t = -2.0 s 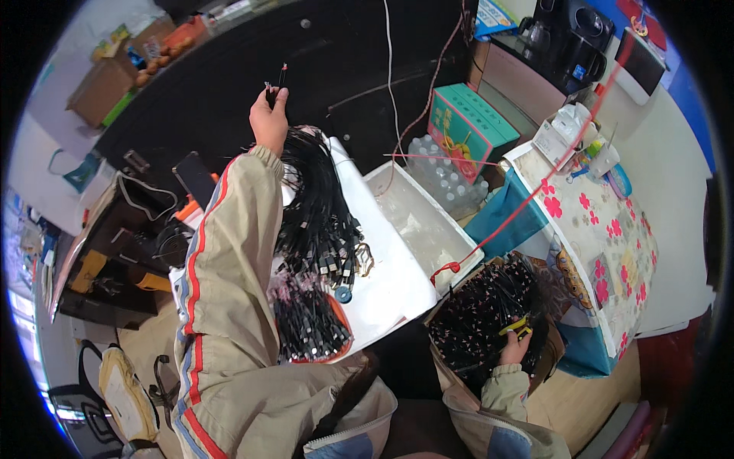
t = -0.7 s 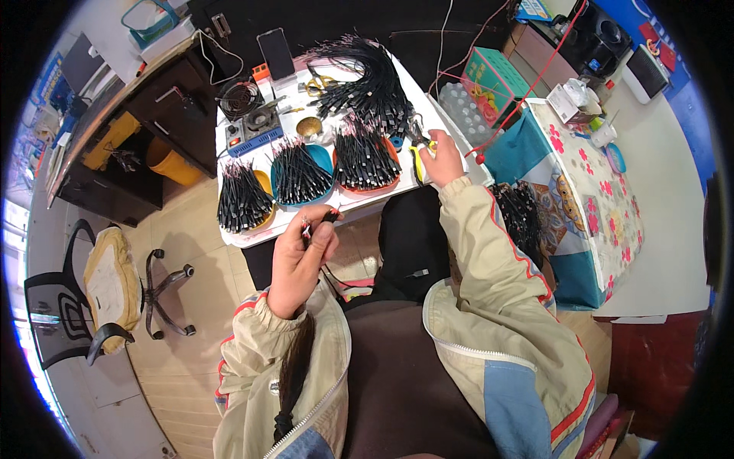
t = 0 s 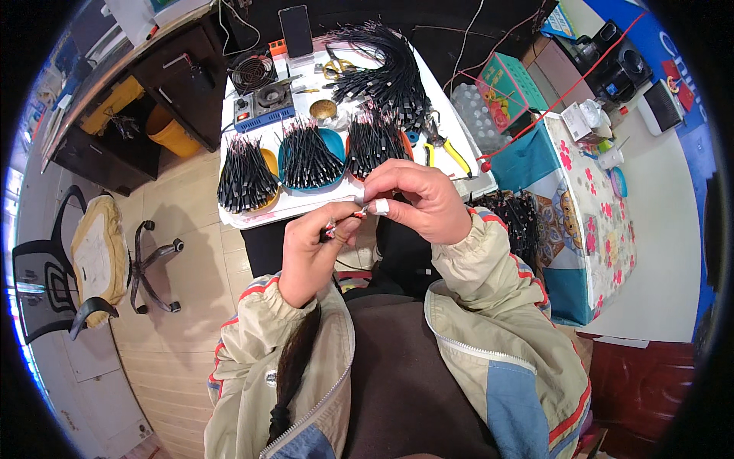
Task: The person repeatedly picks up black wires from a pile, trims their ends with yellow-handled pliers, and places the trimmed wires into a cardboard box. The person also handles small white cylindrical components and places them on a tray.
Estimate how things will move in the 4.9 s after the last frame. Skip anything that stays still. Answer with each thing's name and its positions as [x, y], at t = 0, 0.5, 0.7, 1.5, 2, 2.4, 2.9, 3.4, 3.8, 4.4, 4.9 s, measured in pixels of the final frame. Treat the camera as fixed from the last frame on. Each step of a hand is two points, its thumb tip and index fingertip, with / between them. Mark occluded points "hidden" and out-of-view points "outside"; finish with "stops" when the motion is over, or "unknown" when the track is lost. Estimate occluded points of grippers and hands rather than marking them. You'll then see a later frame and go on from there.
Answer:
small bunch of black wires: [338, 226] [334, 233] [340, 240] [334, 205] [330, 198] [329, 198] [321, 194] [375, 220] stops
left hand: [355, 220]/[360, 213] [350, 228]/[360, 234] [351, 228]/[355, 223] [313, 174]/[330, 166] [318, 165]/[326, 168] [313, 164]/[321, 166] [306, 157]/[319, 153] [393, 223]/[403, 223] [389, 220]/[399, 224] [388, 217]/[398, 221] [387, 218]/[394, 227]
right hand: [378, 208]/[367, 196] [372, 222]/[367, 213] [370, 224]/[364, 214] [352, 188]/[345, 184] [353, 183]/[343, 192] [338, 183]/[334, 182] [351, 158]/[348, 150] [354, 105]/[353, 102] [352, 106]/[351, 104] [305, 89]/[307, 89] [301, 92]/[296, 91]

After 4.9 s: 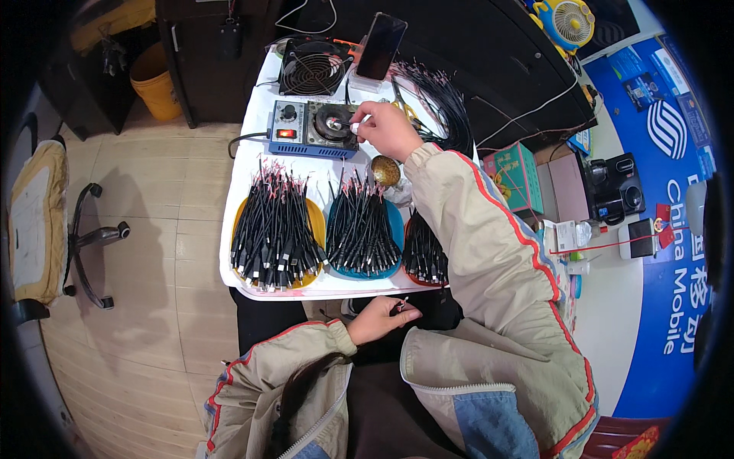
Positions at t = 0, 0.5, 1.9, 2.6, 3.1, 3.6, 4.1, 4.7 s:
small bunch of black wires: [398, 306] [397, 307] [429, 308] [440, 331] [453, 347] [444, 327] [436, 318] [441, 320]
left hand: [418, 315]/[416, 319] [419, 315]/[415, 319] [412, 335]/[428, 268] [443, 336]/[449, 325] [442, 352]/[447, 348] [437, 329]/[442, 315] [439, 312]/[436, 292] [428, 309]/[426, 301]
right hand: [363, 130]/[356, 125] [356, 131]/[355, 124] [426, 310]/[418, 297] [465, 330]/[463, 314] [468, 350]/[464, 331] [455, 331]/[453, 307] [435, 314]/[429, 295] [444, 329]/[435, 314]

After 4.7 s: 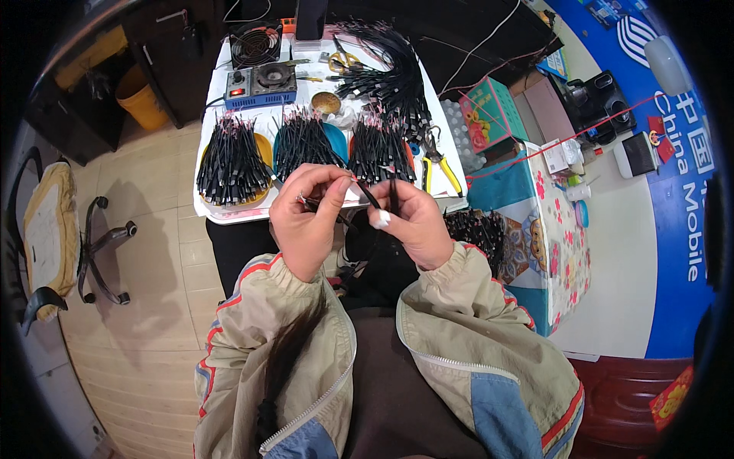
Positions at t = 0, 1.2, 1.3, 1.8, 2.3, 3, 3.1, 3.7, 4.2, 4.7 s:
small bunch of black wires: [369, 199] [361, 98] [358, 99] [357, 101] [345, 71] [302, 69] [301, 69] [305, 66] [374, 91] [395, 203]
left hand: [346, 182]/[343, 175] [359, 195]/[361, 181] [358, 196]/[359, 181] [358, 197]/[359, 183] [358, 197]/[360, 185] [356, 198]/[358, 187] [356, 199]/[357, 187] [356, 198]/[358, 186] [338, 188]/[345, 164] [349, 184]/[356, 168]
right hand: [375, 208]/[369, 199] [361, 104]/[361, 99] [357, 104]/[356, 98] [356, 108]/[353, 102] [334, 85]/[335, 84] [300, 80]/[299, 75] [299, 80]/[299, 76] [301, 77]/[300, 73] [349, 75]/[344, 74] [397, 194]/[385, 186]

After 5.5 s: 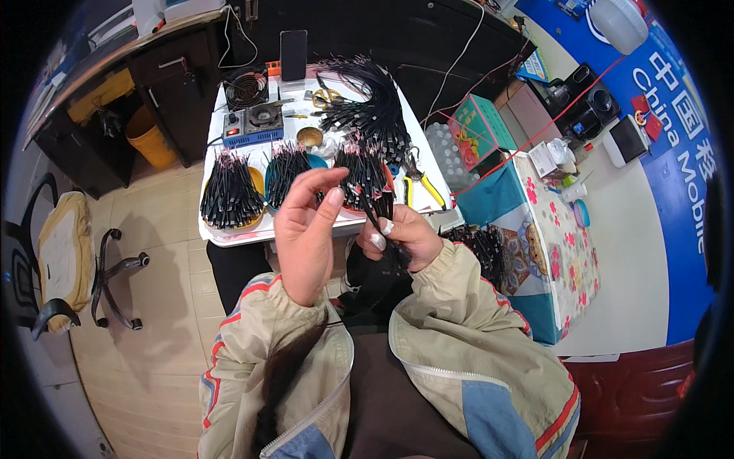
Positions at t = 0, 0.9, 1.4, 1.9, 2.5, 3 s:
small bunch of black wires: [383, 224] [388, 243] [384, 249] [362, 227] [393, 244] [379, 235]
left hand: [336, 193]/[342, 177] [345, 213]/[342, 204] [330, 223]/[334, 206] [339, 211]/[337, 199] [341, 214]/[342, 199] [343, 218]/[341, 204]
right hand: [380, 221]/[367, 230] [391, 234]/[392, 257] [385, 241]/[384, 264] [368, 239]/[364, 215] [384, 229]/[374, 233] [368, 239]/[364, 243]

